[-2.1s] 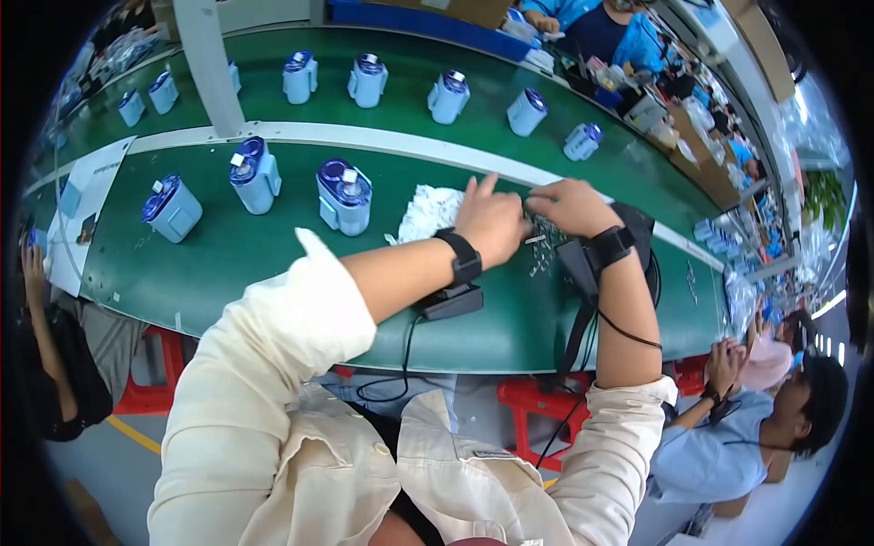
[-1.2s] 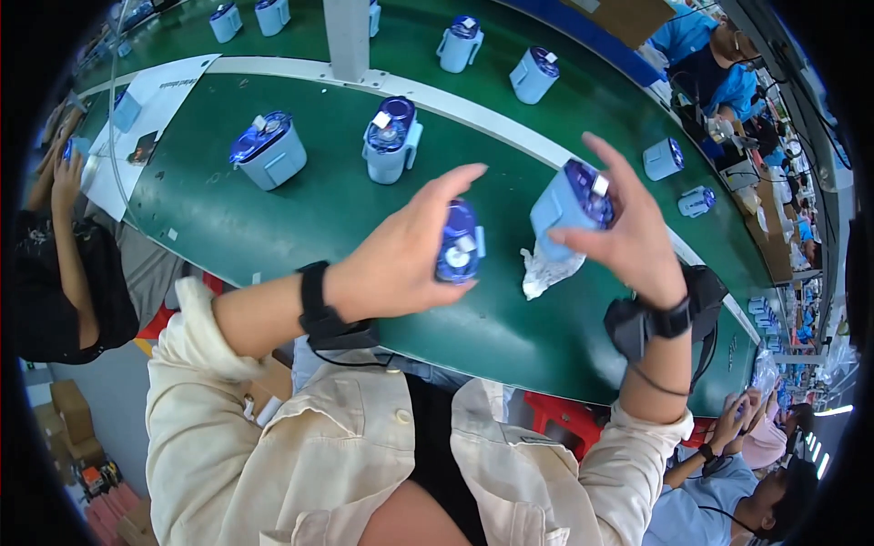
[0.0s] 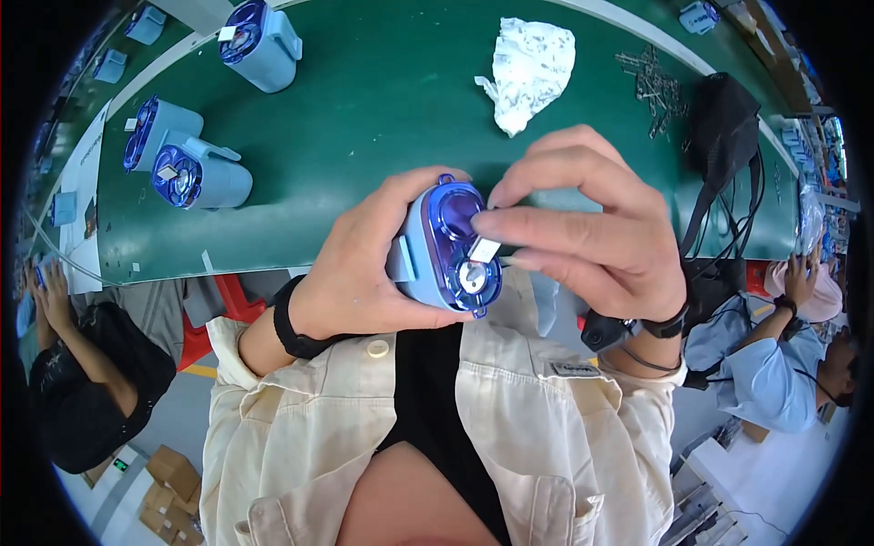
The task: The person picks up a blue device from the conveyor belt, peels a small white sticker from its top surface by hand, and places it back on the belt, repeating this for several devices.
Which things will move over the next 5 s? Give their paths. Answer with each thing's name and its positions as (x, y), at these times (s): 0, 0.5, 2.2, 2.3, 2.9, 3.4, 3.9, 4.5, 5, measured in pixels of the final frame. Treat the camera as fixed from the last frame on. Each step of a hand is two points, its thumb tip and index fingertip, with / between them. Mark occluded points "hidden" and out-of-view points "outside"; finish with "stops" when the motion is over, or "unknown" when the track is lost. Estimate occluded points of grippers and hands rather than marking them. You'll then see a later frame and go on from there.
light blue device with purple top: (448, 248) (439, 225) (457, 280) (462, 276) (436, 258) (430, 254) (416, 258) (419, 236) outside
left hand: (466, 318)/(453, 175) (461, 286)/(419, 155) (482, 270)/(478, 178) (477, 274)/(475, 187) (467, 257)/(435, 177) (461, 252)/(427, 178) (461, 264)/(412, 182) (468, 268)/(406, 163) (464, 238)/(364, 111)
right hand: (523, 282)/(499, 222) (491, 284)/(495, 236) (504, 280)/(458, 247) (511, 272)/(466, 233) (468, 244)/(426, 191) (467, 236)/(412, 174) (455, 241)/(399, 185) (428, 278)/(411, 145) outside

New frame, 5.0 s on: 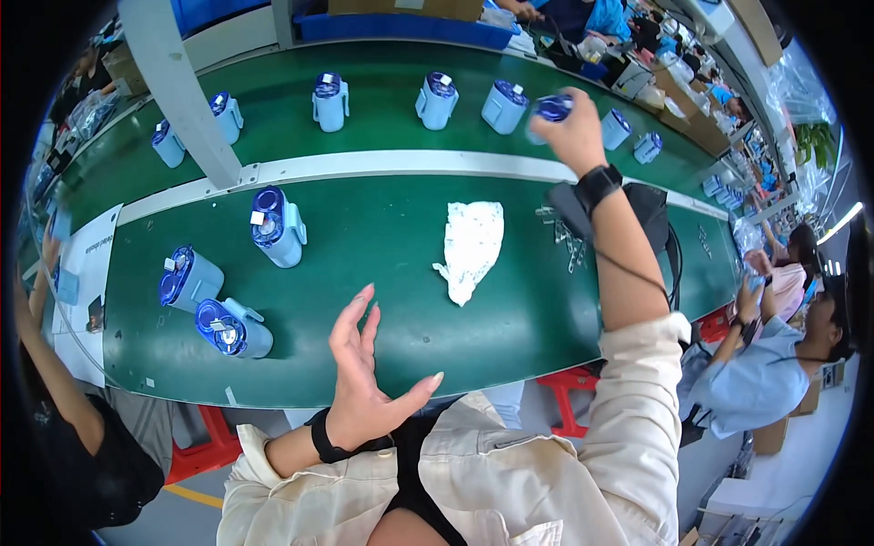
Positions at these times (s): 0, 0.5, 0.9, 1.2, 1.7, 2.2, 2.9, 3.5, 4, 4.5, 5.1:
light blue device with purple top: (549, 116) (576, 146) stops
light blue device with purple top: (504, 106) (504, 106) (458, 276) (417, 386) (431, 403) (426, 393) (418, 385) (425, 403) (417, 386) stops
left hand: (435, 380)/(362, 299) (430, 379)/(374, 309) (435, 390)/(360, 294) (443, 429)/(385, 304) (439, 395)/(390, 334) (439, 379)/(387, 333) (435, 387)/(385, 333) (444, 387)/(403, 335) (443, 386)/(389, 327) (431, 372)/(393, 329) (435, 374)/(402, 326)
right hand: (534, 117)/(563, 93) (509, 115)/(539, 80) (485, 303)/(437, 217) (474, 401)/(439, 353) (457, 393)/(463, 382) (438, 379)/(449, 369) (446, 399)/(443, 368) (455, 388)/(421, 353) (460, 378)/(457, 343) (460, 374)/(458, 354) (448, 372)/(444, 322)

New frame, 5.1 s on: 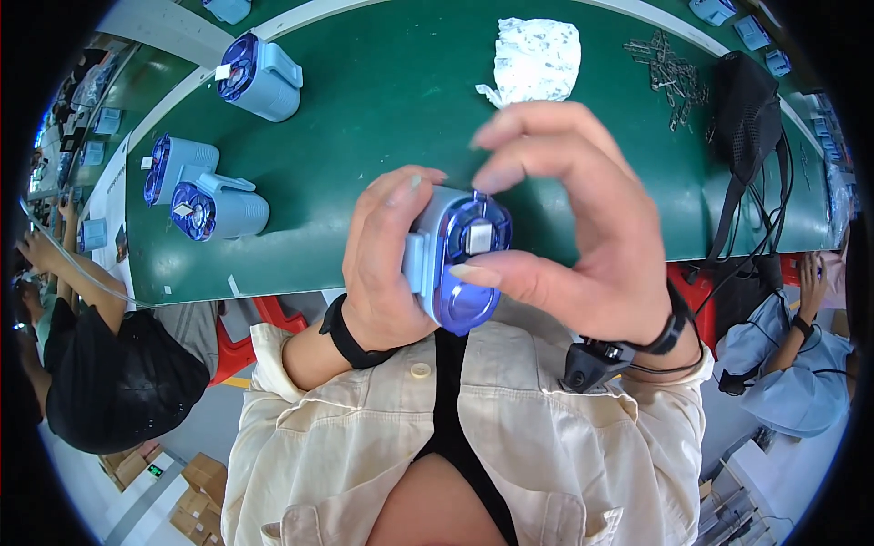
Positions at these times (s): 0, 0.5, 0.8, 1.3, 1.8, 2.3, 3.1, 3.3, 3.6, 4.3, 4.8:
light blue device with purple top: (459, 259) (450, 277) (456, 268) outside outside outside stops
light blue device with purple top: hidden hidden hidden hidden hidden outside (434, 293) (438, 263) (427, 243) (442, 259) (439, 257)
left hand: (481, 244)/(410, 163) (477, 269)/(413, 196) (479, 259)/(422, 182) (491, 265)/(272, 127) (473, 226)/(320, 107) (467, 226)/(334, 105) (483, 333)/(436, 208) (472, 268)/(407, 194) (456, 230)/(388, 182) (470, 260)/(404, 198) (471, 248)/(408, 184)
right hand: (488, 245)/(481, 153) (463, 262)/(405, 189) (472, 251)/(419, 186) outside outside unknown

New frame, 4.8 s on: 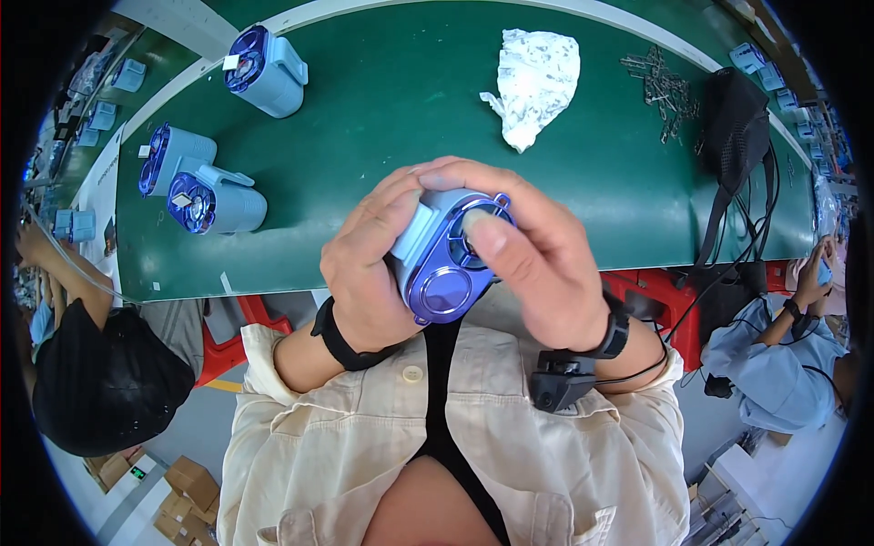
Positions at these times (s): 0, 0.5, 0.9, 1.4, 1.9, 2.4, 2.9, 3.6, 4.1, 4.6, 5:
light blue device with purple top: (448, 255) (446, 251) (420, 233) outside outside stops
light blue device with purple top: outside outside outside outside outside outside (460, 266) (443, 246) (438, 242) (439, 268) (444, 265)
left hand: (470, 251)/(414, 185) (474, 250)/(414, 180) (473, 251)/(385, 178) (485, 248)/(350, 118) (474, 243)/(369, 129) (471, 241)/(364, 131) (472, 349)/(431, 145) (454, 254)/(378, 179) (441, 237)/(378, 184) (473, 259)/(398, 198) (476, 270)/(408, 184)
right hand: (479, 235)/(434, 174) (470, 236)/(414, 187) (462, 249)/(413, 136) outside unknown

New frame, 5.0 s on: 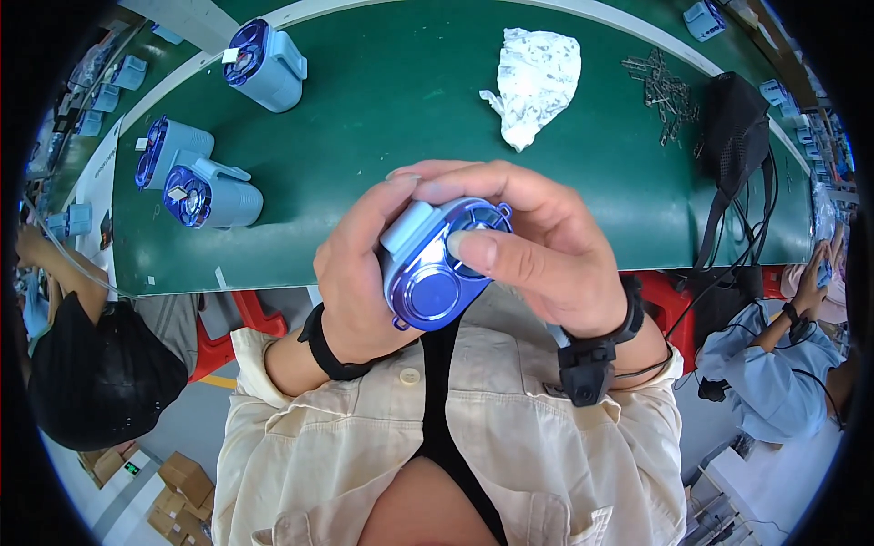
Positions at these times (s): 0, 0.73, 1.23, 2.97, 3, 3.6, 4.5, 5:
light blue device with purple top: (441, 262) (428, 250) outside hidden hidden hidden hidden hidden
light blue device with purple top: outside outside outside (436, 248) (435, 248) (423, 264) (444, 270) (431, 265)
left hand: (473, 267)/(408, 179) (469, 253)/(382, 164) (469, 220)/(342, 101) (464, 246)/(380, 136) (462, 243)/(377, 138) (451, 241)/(352, 151) (468, 291)/(404, 144) (471, 267)/(378, 148)
right hand: (474, 251)/(422, 201) (467, 226)/(408, 185) outside (483, 228)/(488, 212) (485, 227)/(490, 209) (489, 249)/(498, 194) (472, 243)/(424, 210) (457, 251)/(395, 196)

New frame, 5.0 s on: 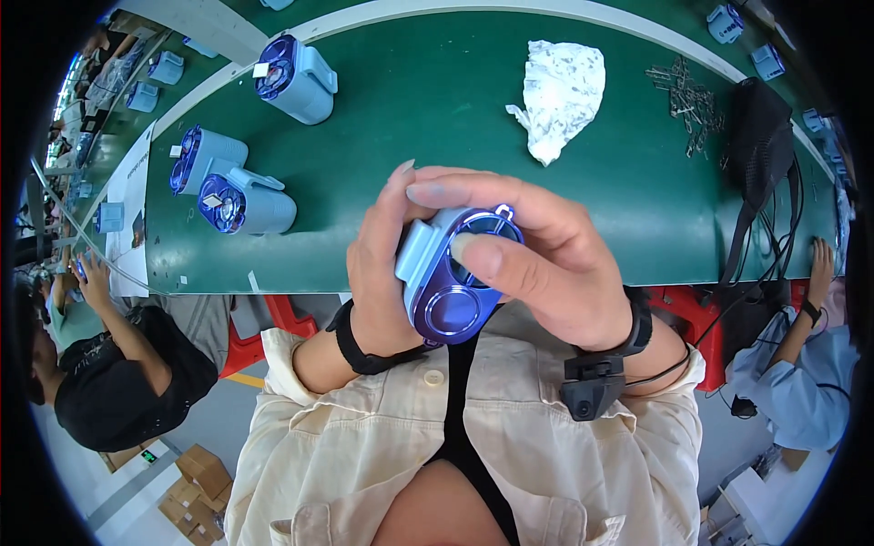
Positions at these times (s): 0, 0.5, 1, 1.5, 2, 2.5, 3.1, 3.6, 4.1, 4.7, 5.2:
light blue device with purple top: (455, 273) (447, 267) (442, 261) (429, 193) outside outside outside outside outside outside hidden
light blue device with purple top: outside outside outside outside outside outside (480, 263) (452, 268) (443, 259) (436, 251) (439, 242)
left hand: (497, 276)/(404, 160) (504, 295)/(417, 139) (506, 288)/(401, 135) (489, 258)/(354, 114) (465, 198)/(343, 84) (475, 195)/(352, 80) (469, 369)/(465, 166) (481, 313)/(412, 174) (460, 247)/(362, 171) (445, 229)/(352, 169) (449, 222)/(350, 156)
right hand: (476, 260)/(419, 207) (489, 260)/(412, 205) (473, 233)/(423, 184) (404, 272)/(397, 106) outside outside (515, 309)/(453, 190) (495, 265)/(497, 248) (496, 246)/(503, 213) (502, 246)/(505, 198) (510, 228)/(512, 181)

